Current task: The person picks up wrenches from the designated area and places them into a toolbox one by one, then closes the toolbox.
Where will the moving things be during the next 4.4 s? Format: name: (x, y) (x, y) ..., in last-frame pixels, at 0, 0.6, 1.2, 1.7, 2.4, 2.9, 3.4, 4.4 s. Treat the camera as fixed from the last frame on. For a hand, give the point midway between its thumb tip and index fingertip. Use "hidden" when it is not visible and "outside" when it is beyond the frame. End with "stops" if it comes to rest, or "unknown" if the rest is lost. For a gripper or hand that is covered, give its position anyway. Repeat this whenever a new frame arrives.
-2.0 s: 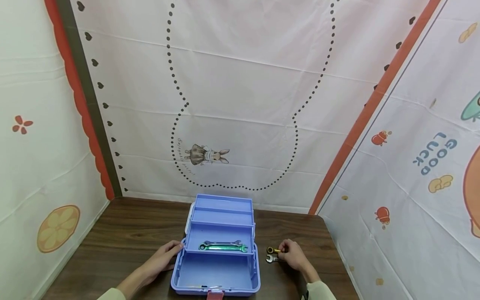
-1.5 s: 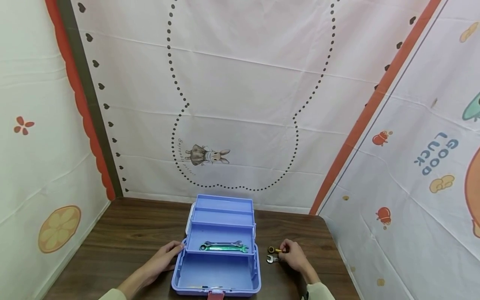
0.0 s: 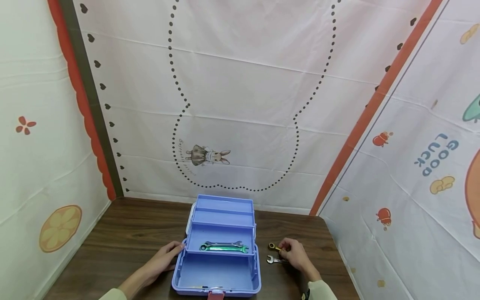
gold ratchet wrench: (281, 250) (281, 244) (275, 240) (260, 239) (240, 241) (230, 241) (225, 242) (221, 243)
right hand: (278, 253) (276, 247) (271, 242) (254, 242) (235, 244) (225, 245) (220, 244) (214, 246)

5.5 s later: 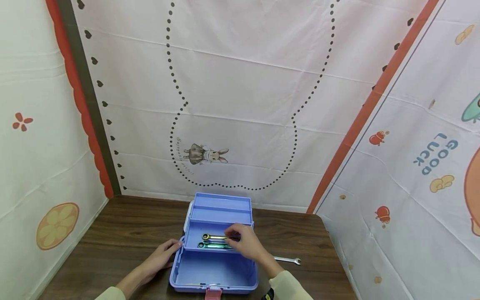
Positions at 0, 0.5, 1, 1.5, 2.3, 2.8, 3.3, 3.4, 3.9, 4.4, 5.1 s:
right hand: (222, 239) (237, 242) (255, 242) (271, 247) (281, 259) (278, 262) (276, 264) (276, 264) (276, 265) (276, 264) (277, 261)

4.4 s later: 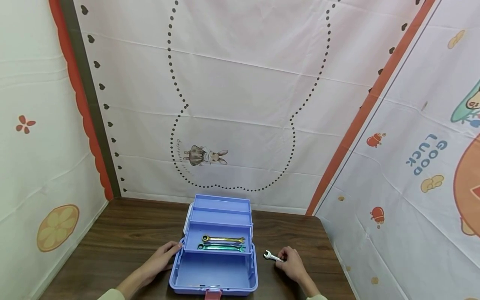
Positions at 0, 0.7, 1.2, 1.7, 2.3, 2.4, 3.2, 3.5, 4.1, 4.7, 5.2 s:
silver open-end wrench: (280, 260) (279, 256) (277, 254) (274, 246) (259, 240) (256, 240) (237, 240) (230, 240) (221, 239) stops
right hand: (275, 263) (276, 260) (275, 258) (270, 250) (255, 243) (253, 243) (232, 243) (226, 243) (218, 242) (215, 244) (214, 244)

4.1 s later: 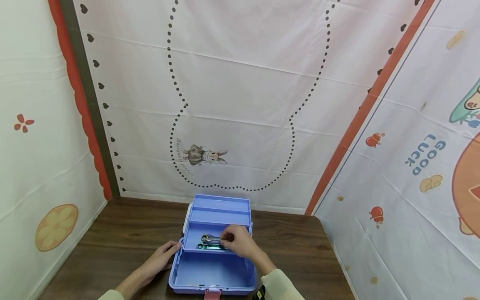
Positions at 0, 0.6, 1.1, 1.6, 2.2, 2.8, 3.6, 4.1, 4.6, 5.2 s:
left hand: (178, 246) (178, 247) (179, 246) (179, 246) (178, 246) (170, 225) (178, 213) (181, 218) stops
right hand: (217, 242) (214, 243) (213, 244) (213, 243) (217, 238) (249, 220) (256, 217) (251, 222) (248, 226) (247, 226)

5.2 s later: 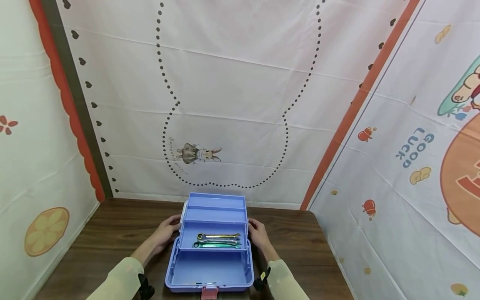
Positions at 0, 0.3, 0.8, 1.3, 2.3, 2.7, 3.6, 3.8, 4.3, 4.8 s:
blue toolbox with white lid: (212, 247) (213, 247) (213, 246) (212, 245) (213, 246) (213, 249) (213, 248) (214, 247) (215, 239) (216, 237)
left hand: (179, 221) (178, 220) (177, 215) (175, 211) (176, 214) (176, 219) (176, 239) (179, 238) (182, 235) (184, 235)
right hand: (243, 223) (244, 221) (246, 218) (249, 217) (251, 220) (253, 222) (247, 241) (247, 240) (245, 238) (243, 239)

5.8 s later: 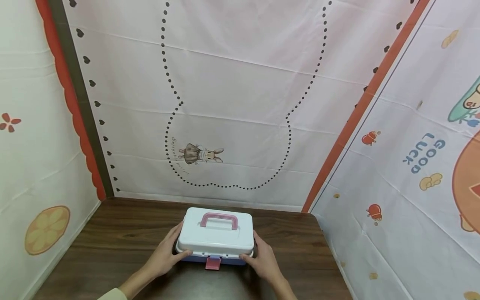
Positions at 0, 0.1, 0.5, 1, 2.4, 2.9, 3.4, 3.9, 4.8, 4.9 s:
left hand: (185, 237) (185, 237) (181, 226) (182, 224) (182, 225) (183, 224) stops
right hand: (243, 242) (242, 243) (240, 241) (223, 258) (220, 269) (217, 267) (214, 270) (214, 268) (216, 259) (216, 258)

